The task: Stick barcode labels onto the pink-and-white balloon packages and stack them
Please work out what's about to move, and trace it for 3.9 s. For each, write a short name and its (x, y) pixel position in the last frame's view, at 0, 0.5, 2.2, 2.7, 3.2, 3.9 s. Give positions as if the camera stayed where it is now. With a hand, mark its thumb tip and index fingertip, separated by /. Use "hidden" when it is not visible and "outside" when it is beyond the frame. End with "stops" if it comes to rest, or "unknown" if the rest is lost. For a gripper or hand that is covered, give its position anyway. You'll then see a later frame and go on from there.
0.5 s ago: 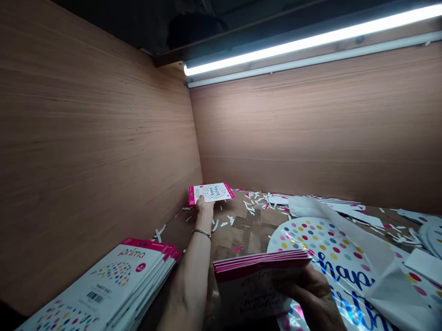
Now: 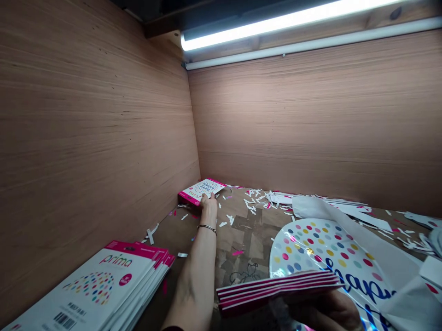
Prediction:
bundle of pink-and-white balloon packages: (269, 300) (267, 294) hidden hidden (246, 275) outside
white paper band: hidden hidden (281, 197) (283, 197) (290, 173) outside

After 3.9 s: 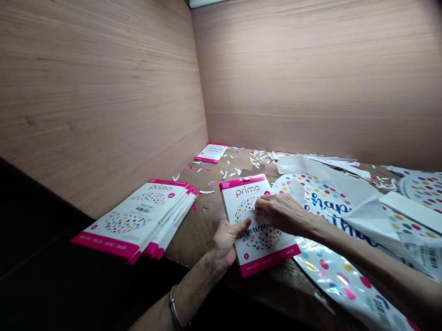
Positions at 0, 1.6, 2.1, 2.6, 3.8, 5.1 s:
bundle of pink-and-white balloon packages: (258, 223) (260, 263) (277, 271) (259, 256) (277, 261) (249, 266)
white paper band: (254, 219) (255, 242) (271, 252) (264, 245) (275, 250) (245, 254)
left hand: (255, 220)/(252, 213) (245, 260)/(249, 244) (264, 268)/(272, 263) (250, 256)/(248, 233) (233, 244)/(229, 250) (228, 268)/(231, 267)

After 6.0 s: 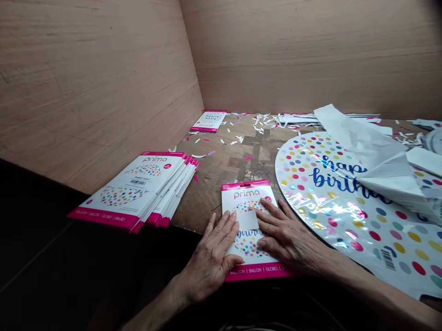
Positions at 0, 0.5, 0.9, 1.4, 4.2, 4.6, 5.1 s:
barcode label: hidden hidden hidden hidden (366, 232) (251, 223) (252, 221)
left hand: (242, 261)/(241, 225) (240, 259)/(245, 227) (239, 259)/(245, 226) (239, 261)/(247, 230) (238, 255)/(247, 228) (239, 259)/(245, 237) (240, 261)/(248, 233)
right hand: (260, 244)/(253, 230) (260, 244)/(247, 221) (282, 247)/(262, 224) (278, 246)/(261, 223) (402, 241)/(395, 249) (262, 221)/(267, 222) (264, 219)/(265, 221)

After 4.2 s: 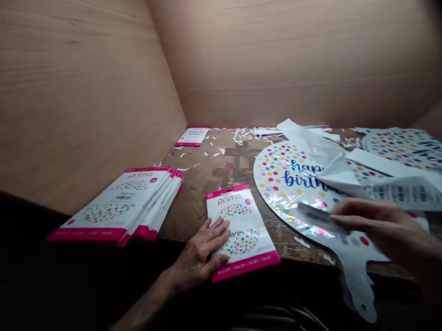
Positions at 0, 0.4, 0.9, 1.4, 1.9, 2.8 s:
bundle of pink-and-white balloon packages: (238, 229) (238, 229) (238, 229) (238, 229) (242, 253) (124, 204)
white paper band: (240, 222) (240, 222) (240, 222) (240, 222) (241, 241) (128, 196)
barcode label: (316, 215) (234, 224) (236, 224) (235, 225) (238, 246) (125, 196)
left hand: (225, 257)/(232, 231) (226, 261)/(230, 239) (227, 262)/(233, 236) (227, 263)/(234, 236) (206, 305)/(190, 275) (65, 217)/(56, 230)
right hand: (340, 218)/(340, 227) (244, 222)/(249, 222) (246, 220)/(248, 222) (244, 220)/(255, 204) (250, 236)/(256, 214) (149, 197)/(154, 205)

